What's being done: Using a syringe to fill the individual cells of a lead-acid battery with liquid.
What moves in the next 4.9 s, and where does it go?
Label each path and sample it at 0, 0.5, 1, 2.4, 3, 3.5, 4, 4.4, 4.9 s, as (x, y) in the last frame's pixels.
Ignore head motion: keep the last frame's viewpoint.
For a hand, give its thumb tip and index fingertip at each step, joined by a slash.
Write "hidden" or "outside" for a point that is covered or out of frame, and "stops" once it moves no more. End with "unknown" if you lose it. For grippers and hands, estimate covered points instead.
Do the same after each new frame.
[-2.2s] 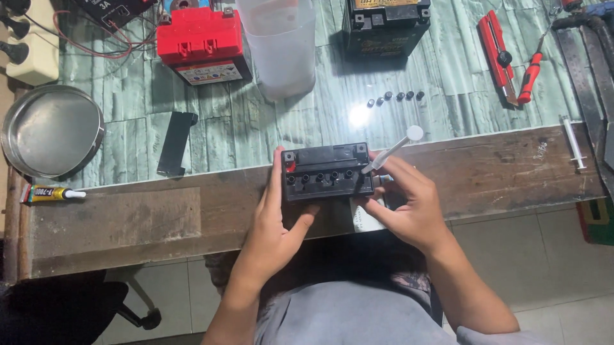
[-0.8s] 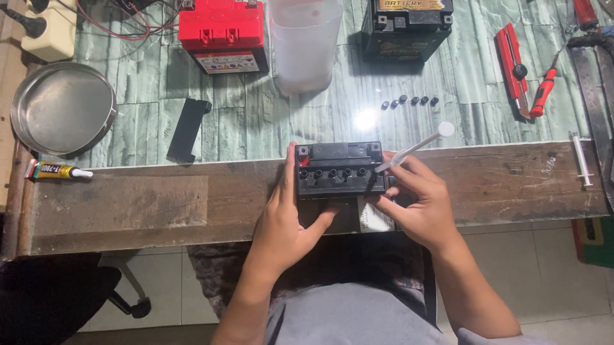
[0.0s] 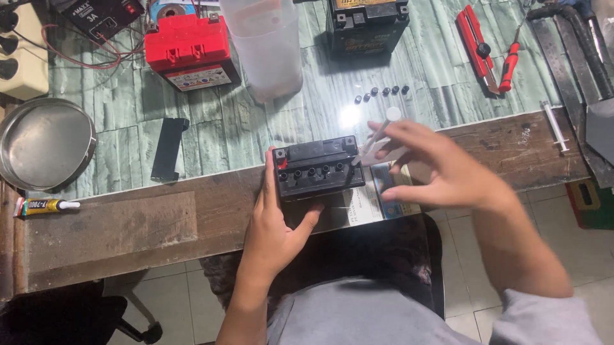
long white syringe with needle: (372, 141) (371, 144) (370, 148) (368, 135) outside outside outside (312, 4) (307, 7)
left hand: (319, 208)/(266, 150) (319, 209)/(265, 152) (313, 209)/(267, 151) (309, 208)/(267, 150) stops
right hand: (384, 198)/(364, 128) (408, 141)/(358, 147) (401, 139)/(370, 162) (388, 105)/(362, 158) outside outside outside outside (342, 1)/outside

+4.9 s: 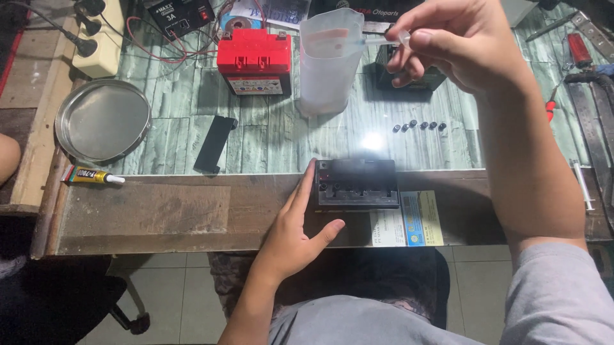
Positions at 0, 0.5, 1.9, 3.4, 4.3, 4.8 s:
long white syringe with needle: (378, 40) (465, 96) (420, 158) (387, 176) (407, 167) (407, 167)
left hand: (341, 220)/(311, 161) (331, 211)/(291, 142) (399, 174)/(407, 162) (382, 188)/(376, 185) (373, 174)/(390, 151) (359, 131)/(377, 152)
right hand: (412, 40)/(393, 35) (509, 71)/(475, 72) (446, 138)/(421, 144) (394, 169)/(390, 167) (436, 164)/(400, 130) (380, 139)/(374, 155)

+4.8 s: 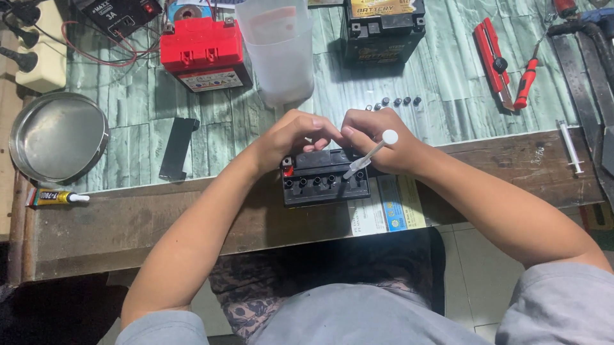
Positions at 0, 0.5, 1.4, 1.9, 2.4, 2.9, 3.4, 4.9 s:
small black cell cap: (416, 101) (416, 101) (416, 101) (416, 101) (416, 101) (416, 97) (409, 75) hidden
left hand: (320, 121)/(346, 140) (322, 122)/(348, 140) (326, 127)/(340, 148) (319, 123)/(338, 144) (307, 106)/(316, 130) (315, 112)/(322, 136) (314, 112)/(322, 136) (309, 118)/(305, 143)
right hand: (346, 126)/(344, 143) (347, 127)/(346, 143) (343, 122)/(341, 147) (350, 122)/(356, 141) (424, 90)/(422, 81) (421, 97)/(422, 94) (418, 81)/(417, 74) (404, 101)/(405, 103)

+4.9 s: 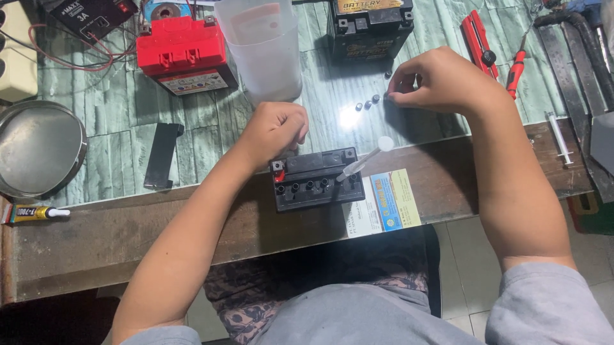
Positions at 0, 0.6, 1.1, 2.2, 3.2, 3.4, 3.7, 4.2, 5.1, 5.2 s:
small black cell cap: (387, 96) (388, 78) (379, 75) hidden hidden hidden hidden hidden hidden hidden
small black cell cap: (375, 99) (375, 99) (375, 99) (381, 74) (364, 80) stops
small black cell cap: (367, 104) (367, 104) (367, 104) (367, 104) (359, 82) stops
small black cell cap: (359, 106) (359, 106) (359, 106) (359, 106) (359, 106) (359, 106) (358, 104) (348, 84) (339, 89) (339, 89)
right hand: (395, 99)/(396, 100) (391, 82)/(392, 74) (382, 80)/(382, 74) (385, 79)/(385, 73) (364, 84)/(362, 78) (366, 86)/(359, 75) (362, 111)/(362, 102) (353, 87)/(352, 80) (380, 136)/(341, 190) (373, 163)/(343, 191)

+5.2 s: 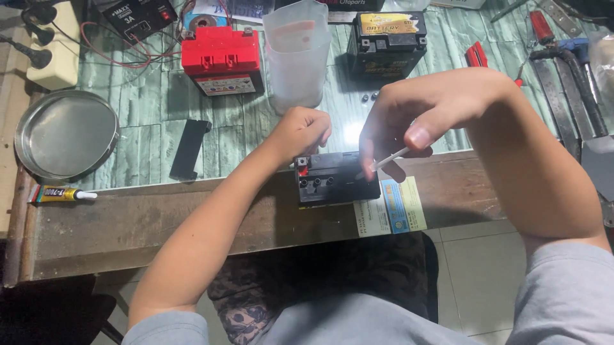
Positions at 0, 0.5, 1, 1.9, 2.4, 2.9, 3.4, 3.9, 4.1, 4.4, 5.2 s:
long white syringe with needle: (388, 160) outside outside (343, 17) (343, 35) (404, 26) (403, 112) (389, 133) (384, 134) (377, 134) (367, 154)
right hand: (413, 143)/(371, 180) outside/(458, 42) outside outside/(362, 11) (363, 18)/(353, 33) (407, 27)/(394, 26) (414, 118)/(389, 103) (398, 128)/(393, 115) (405, 124)/(380, 109) (402, 126)/(376, 117) (389, 140)/(365, 140)

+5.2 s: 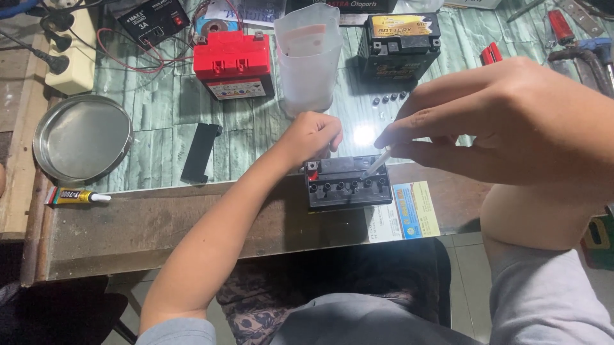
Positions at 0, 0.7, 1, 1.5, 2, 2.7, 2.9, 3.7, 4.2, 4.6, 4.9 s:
long white syringe with needle: (381, 160) (360, 174) (362, 175) (360, 180) (364, 173) (366, 169) (367, 170) (378, 167) stops
left hand: (336, 129)/(330, 151) (335, 129)/(330, 152) (336, 130)/(330, 152) (336, 130)/(330, 151) (350, 181)/(352, 172) (362, 187)/(356, 179) (363, 187)/(356, 180) (330, 181)/(360, 158) (332, 138)/(361, 152) (344, 144)/(358, 150) (325, 158)/(357, 153)
right hand: (404, 146)/(378, 146) (369, 167)/(376, 172) (373, 173)/(367, 174) (371, 175)/(364, 180) (374, 178)/(371, 168) (374, 174)/(403, 162) (382, 160)/(398, 149) (403, 197)/(393, 122) (378, 122)/(387, 149) (360, 138)/(367, 162) (369, 153)/(359, 167)

